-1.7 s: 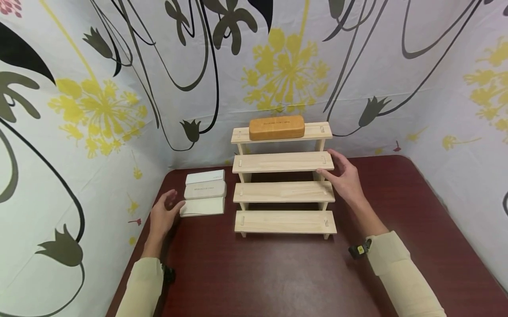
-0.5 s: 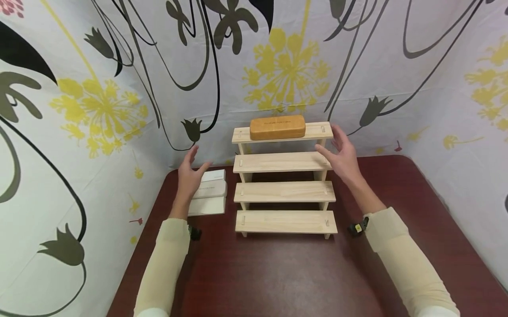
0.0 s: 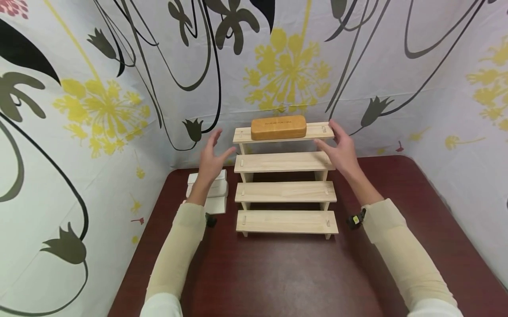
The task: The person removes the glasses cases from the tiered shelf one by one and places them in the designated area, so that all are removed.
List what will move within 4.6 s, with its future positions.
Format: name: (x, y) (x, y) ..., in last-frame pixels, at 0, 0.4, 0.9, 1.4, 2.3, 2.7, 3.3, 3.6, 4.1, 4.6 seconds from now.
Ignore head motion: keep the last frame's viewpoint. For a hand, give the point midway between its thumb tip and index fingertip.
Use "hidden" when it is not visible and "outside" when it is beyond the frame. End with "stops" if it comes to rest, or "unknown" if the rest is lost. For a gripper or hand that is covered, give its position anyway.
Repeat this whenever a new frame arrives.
left hand: (232, 138) (248, 128) (262, 126) (266, 126) (265, 127) stops

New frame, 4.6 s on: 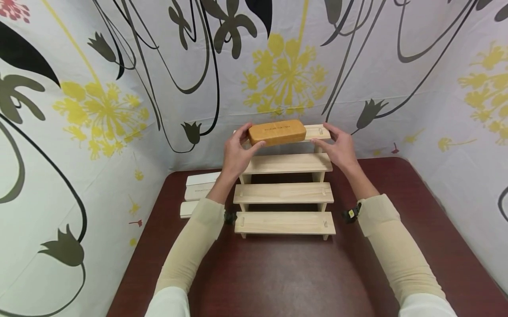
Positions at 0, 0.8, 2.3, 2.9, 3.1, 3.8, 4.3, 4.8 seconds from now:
tan glasses case: (277, 133) (277, 139) (263, 157) (253, 168) (251, 171) (241, 183) (231, 191) (221, 200)
left hand: (263, 132) (261, 139) (245, 158) (236, 169) (233, 173) (224, 185) (214, 193) (204, 203)
right hand: (323, 131) (324, 130) (325, 157) stops

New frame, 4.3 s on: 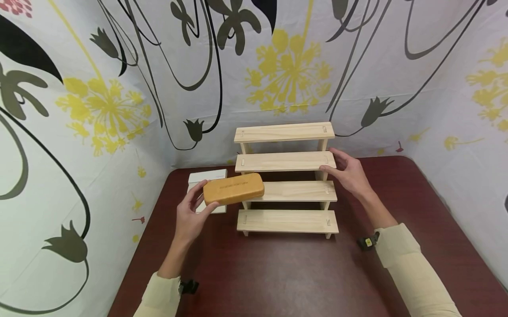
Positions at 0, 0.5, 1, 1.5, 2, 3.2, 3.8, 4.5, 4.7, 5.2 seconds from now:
tan glasses case: (233, 189) (224, 198) (215, 207) (208, 214) (207, 217) (206, 223) stops
left hand: (216, 192) (207, 201) (198, 211) (191, 218) (191, 221) stops

